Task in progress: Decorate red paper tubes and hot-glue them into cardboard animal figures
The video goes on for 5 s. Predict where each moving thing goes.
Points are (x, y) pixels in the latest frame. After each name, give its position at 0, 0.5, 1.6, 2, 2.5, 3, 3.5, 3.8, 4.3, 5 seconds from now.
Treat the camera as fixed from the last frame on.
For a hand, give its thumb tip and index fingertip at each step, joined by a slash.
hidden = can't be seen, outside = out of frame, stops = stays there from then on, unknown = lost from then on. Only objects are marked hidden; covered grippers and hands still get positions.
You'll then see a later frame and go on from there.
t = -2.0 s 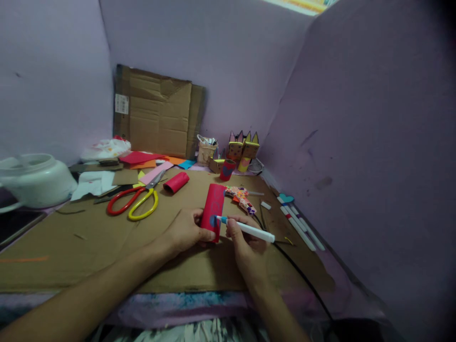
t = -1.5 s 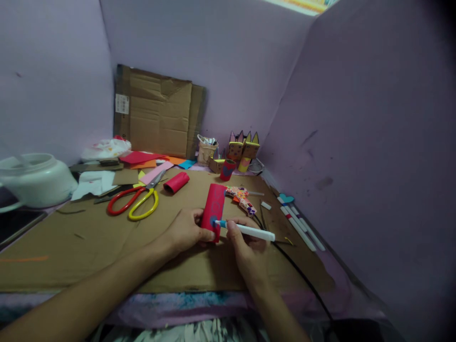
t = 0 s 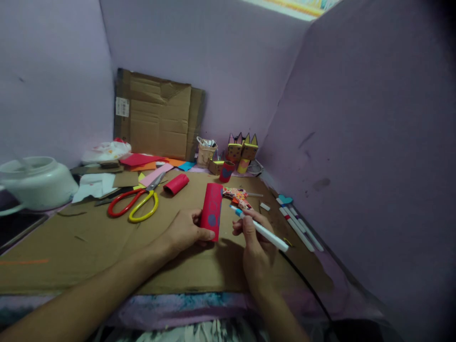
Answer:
long red paper tube: (212, 212) (213, 213) (215, 222) stops
white marker with blue tip: (259, 228) (240, 194) (269, 228) (256, 229) (253, 232) stops
left hand: (220, 236)/(216, 225) (218, 240)/(218, 220) (221, 228)/(220, 220) stops
right hand: (247, 217)/(243, 213) (225, 190)/(231, 185) (263, 220)/(251, 215) (245, 221)/(238, 225) (239, 225)/(235, 224) (240, 223)/(234, 224) (239, 225)/(232, 229) (238, 225)/(232, 231) (239, 222)/(233, 225) (239, 222)/(232, 229)

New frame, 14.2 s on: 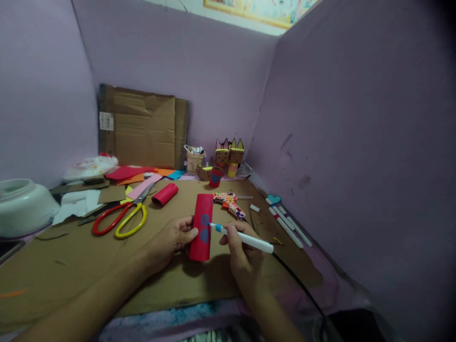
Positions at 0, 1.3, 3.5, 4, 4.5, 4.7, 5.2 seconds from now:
long red paper tube: (202, 227) (202, 227) (197, 223) (195, 217) (197, 223) (200, 229) (201, 228)
white marker with blue tip: (242, 237) (242, 237) hidden hidden (273, 196) (247, 200) (239, 210)
left hand: (205, 231)/(209, 226) (205, 232)/(209, 226) (201, 228)/(203, 220) (199, 226)/(198, 217) (202, 229)/(203, 220) (205, 236)/(204, 228) (205, 233)/(205, 225)

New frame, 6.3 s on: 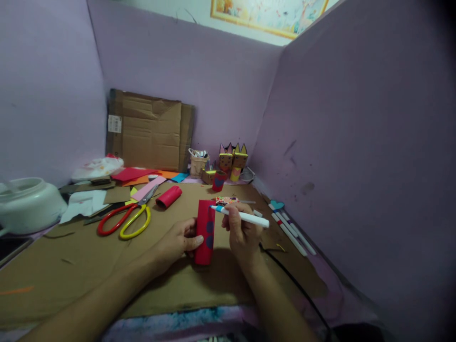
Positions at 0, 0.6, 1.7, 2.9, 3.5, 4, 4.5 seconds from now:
left hand: (211, 238)/(211, 227) (211, 238)/(211, 229) (211, 238)/(211, 228) (211, 238)/(209, 230) (211, 238)/(209, 230) (210, 238)/(209, 225) (204, 234)/(203, 214)
right hand: (231, 209)/(224, 215) (230, 210)/(224, 217) (231, 209)/(225, 218) (234, 208)/(227, 217) (241, 208)/(232, 214) (227, 208)/(229, 205) (224, 209)/(231, 206)

